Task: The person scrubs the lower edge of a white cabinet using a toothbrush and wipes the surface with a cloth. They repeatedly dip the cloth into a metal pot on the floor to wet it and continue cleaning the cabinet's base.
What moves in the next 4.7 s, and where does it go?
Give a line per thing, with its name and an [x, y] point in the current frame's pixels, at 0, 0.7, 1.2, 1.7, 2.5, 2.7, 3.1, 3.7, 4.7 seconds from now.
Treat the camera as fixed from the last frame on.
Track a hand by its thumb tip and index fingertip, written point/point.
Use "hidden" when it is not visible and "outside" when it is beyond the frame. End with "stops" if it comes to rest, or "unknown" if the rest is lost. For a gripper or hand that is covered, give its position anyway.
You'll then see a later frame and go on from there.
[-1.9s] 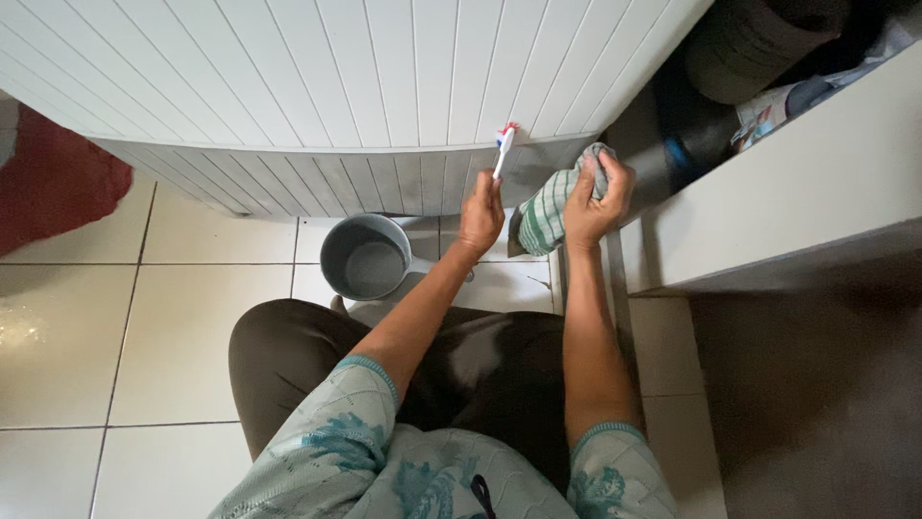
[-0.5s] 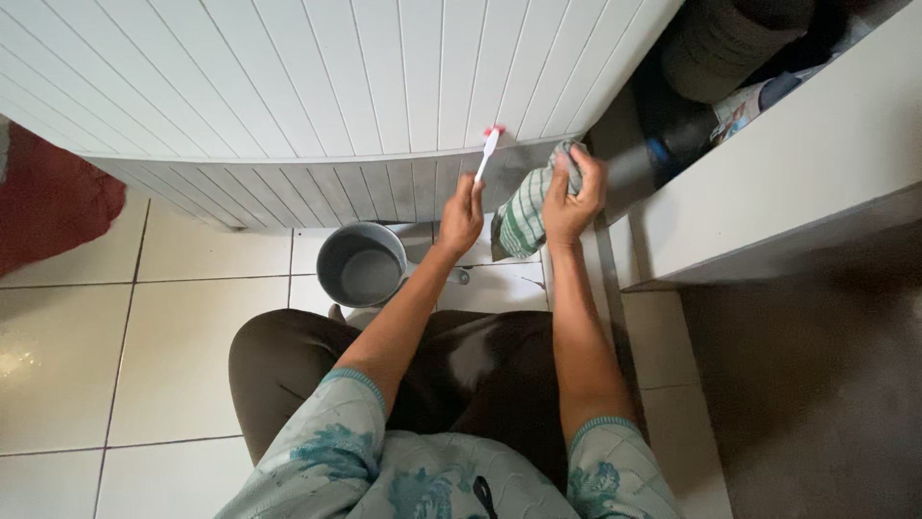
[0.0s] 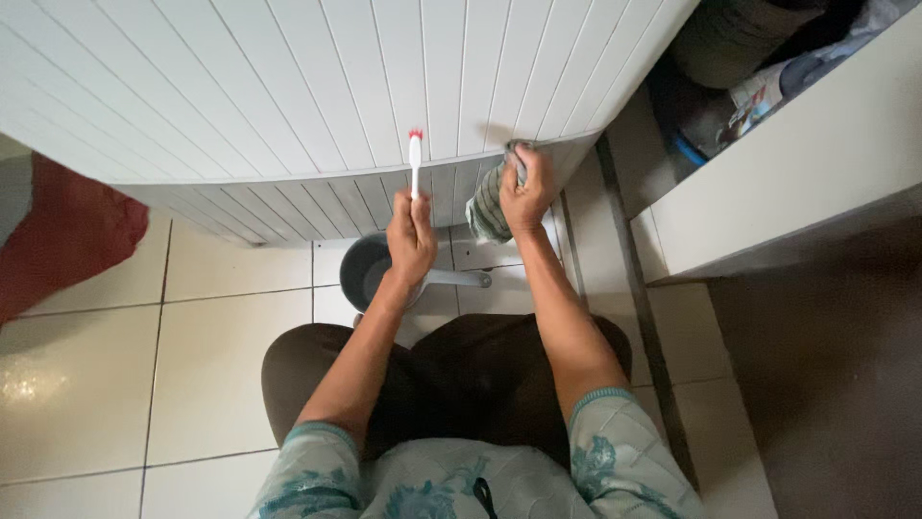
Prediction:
white toothbrush with red and blue bristles: [415, 166] [409, 166] [411, 165] [404, 169] [407, 168] [407, 173] [405, 174] [466, 121] [467, 124]
green and white striped cloth: [493, 199] [483, 173] [502, 229] [533, 92] [497, 182] [509, 142] [486, 185] [496, 229] [502, 194]
left hand: [420, 200]/[425, 201] [413, 201]/[419, 201] [413, 199]/[419, 201] [408, 205]/[414, 206] [409, 204]/[416, 205] [411, 206]/[417, 206] [409, 208]/[415, 210] [458, 164]/[461, 155] [455, 167]/[457, 165]
right hand: [511, 156]/[518, 147] [512, 117]/[514, 108] [507, 150]/[500, 134] [584, 12]/outside [518, 126]/[510, 106] [543, 79]/[530, 53] [512, 141]/[501, 119] [528, 196]/[537, 185] [532, 165]/[545, 150]

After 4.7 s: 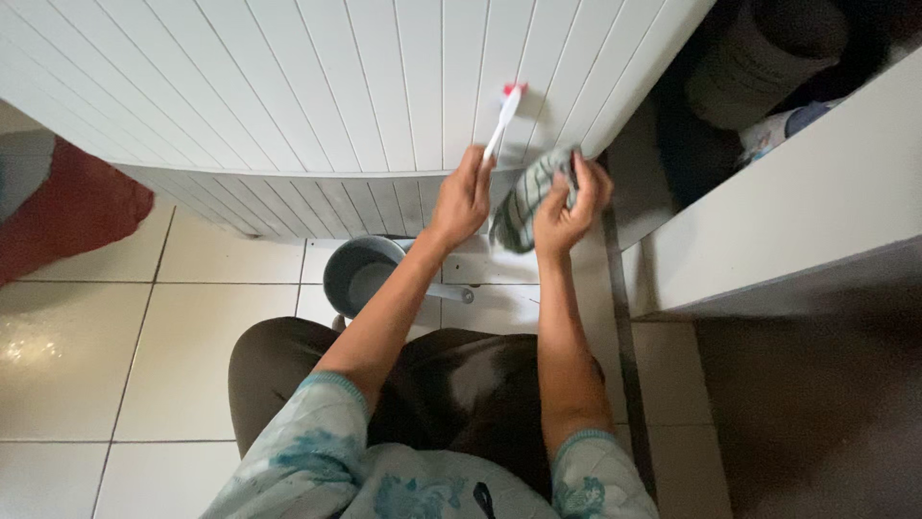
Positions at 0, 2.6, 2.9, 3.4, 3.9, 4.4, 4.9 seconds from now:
white toothbrush with red and blue bristles: [501, 124] [373, 151] [398, 154] [505, 110] [501, 129] [492, 150] [490, 149]
green and white striped cloth: [529, 199] [496, 82] [521, 156] [540, 197] [544, 206] stops
left hand: [484, 166]/[486, 164] [378, 189]/[389, 192] [396, 189]/[405, 192] [475, 144]/[471, 137] [483, 157]/[478, 156] [472, 174]/[471, 164] [465, 169]/[458, 162]
right hand: [562, 172]/[578, 159] [466, 17]/[464, 3] [530, 131]/[535, 120] [588, 182]/[606, 173] [588, 191]/[603, 182] stops

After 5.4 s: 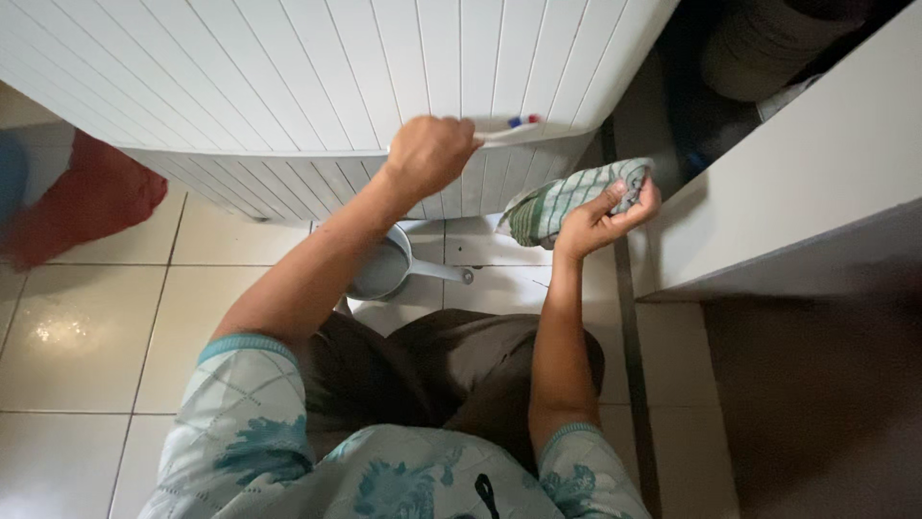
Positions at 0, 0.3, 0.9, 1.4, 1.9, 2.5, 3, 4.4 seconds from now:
white toothbrush with red and blue bristles: [503, 134] [497, 130] [500, 152] [427, 141] [423, 143] [422, 144] [418, 140] [413, 143]
green and white striped cloth: [568, 200] [566, 196] [552, 195] [519, 150] [519, 138] [532, 119] [522, 117] [523, 124]
left hand: [476, 147]/[451, 151] [471, 144]/[450, 142] [479, 162]/[460, 159] [413, 170]/[411, 178] [406, 171]/[404, 170] [404, 174]/[404, 174] stops
right hand: [622, 187]/[641, 177] [620, 180]/[639, 169] [594, 169]/[611, 154] [554, 112]/[566, 96] [548, 110]/[566, 92] [570, 90]/[588, 67] [547, 86]/[564, 66] [572, 74]/[572, 35]

